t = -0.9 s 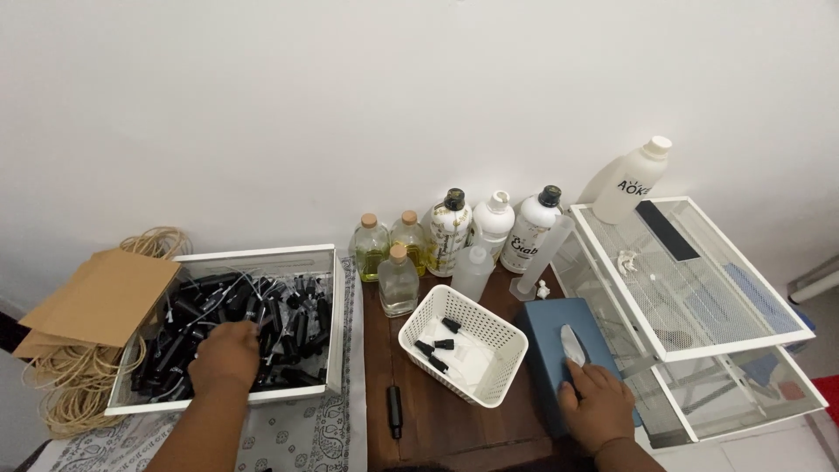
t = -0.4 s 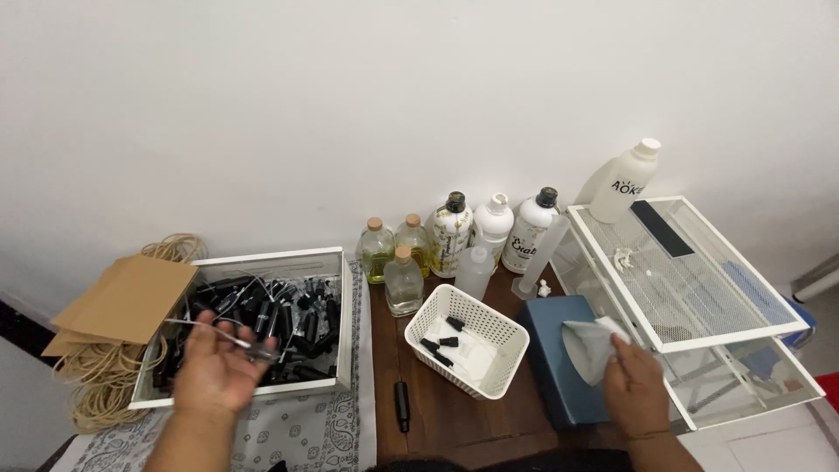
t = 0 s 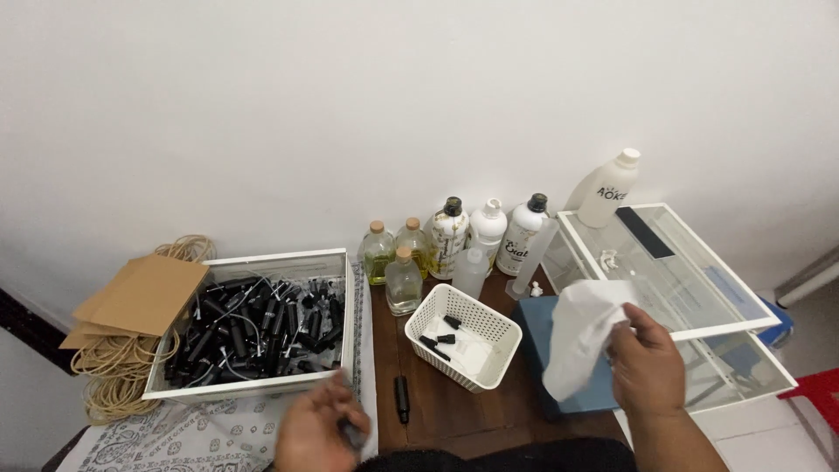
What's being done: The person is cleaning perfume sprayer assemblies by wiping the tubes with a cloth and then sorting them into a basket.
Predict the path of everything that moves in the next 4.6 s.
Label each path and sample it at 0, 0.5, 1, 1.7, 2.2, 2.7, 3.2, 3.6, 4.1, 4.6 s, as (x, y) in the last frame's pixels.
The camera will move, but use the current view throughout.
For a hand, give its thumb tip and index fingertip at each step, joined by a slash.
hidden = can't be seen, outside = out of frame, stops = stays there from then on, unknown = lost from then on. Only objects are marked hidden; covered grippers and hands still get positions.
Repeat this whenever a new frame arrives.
black perfume sprayer with clear tube: (349, 431) (398, 457) outside outside outside outside (408, 443) (413, 445) (415, 452) (412, 444)
white tissue: (581, 333) (423, 417) (430, 445) (423, 455) (470, 400) (434, 442) (450, 429) (434, 459) (431, 452) (442, 454)
left hand: (331, 381)/(340, 369) (387, 417)/(404, 414) (416, 454)/(431, 453) outside (416, 466)/(435, 461) outside/(427, 466) (405, 442)/(411, 420) (421, 463)/(418, 435) (422, 467)/(413, 425) (412, 452)/(417, 429)
right hand: (615, 323)/(625, 307) (463, 424)/(462, 420) (443, 446)/(454, 448) (429, 452)/(418, 448) (478, 396)/(474, 392) (433, 445)/(427, 441) (449, 427)/(440, 418) (431, 464)/(421, 452) (434, 459)/(421, 453) (444, 450)/(434, 442)

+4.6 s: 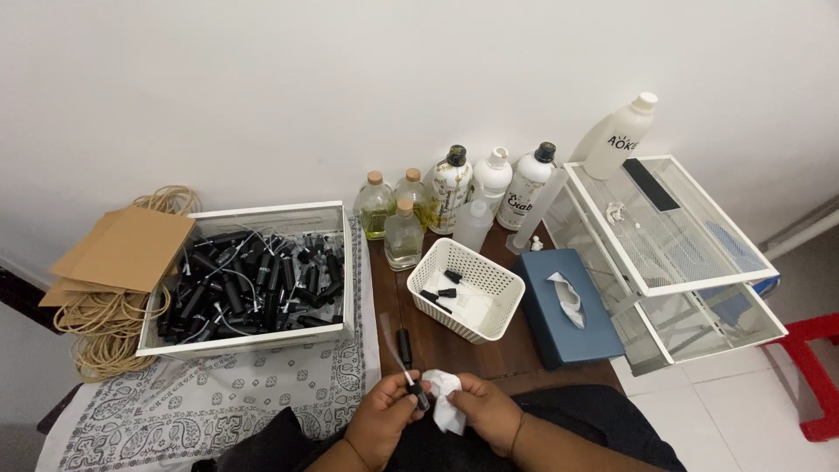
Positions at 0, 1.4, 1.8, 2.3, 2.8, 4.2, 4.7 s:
black perfume sprayer with clear tube: (416, 391) (420, 394) (416, 386) (399, 408) (384, 399) (418, 401) (410, 406)
white tissue: (444, 400) (437, 441) (430, 416) (425, 447) (417, 441) (448, 444) (425, 450)
left hand: (417, 398)/(420, 378) (428, 401)/(432, 387) (420, 393)/(422, 380) (414, 393)/(411, 421) (408, 384)/(421, 407) (422, 406)/(416, 400) (400, 384)/(413, 411)
right hand: (447, 396)/(437, 389) (432, 387)/(419, 407) (422, 394)/(440, 409) (416, 407)/(422, 431) (408, 400)/(422, 420) (425, 374)/(435, 411) (412, 387)/(414, 420)

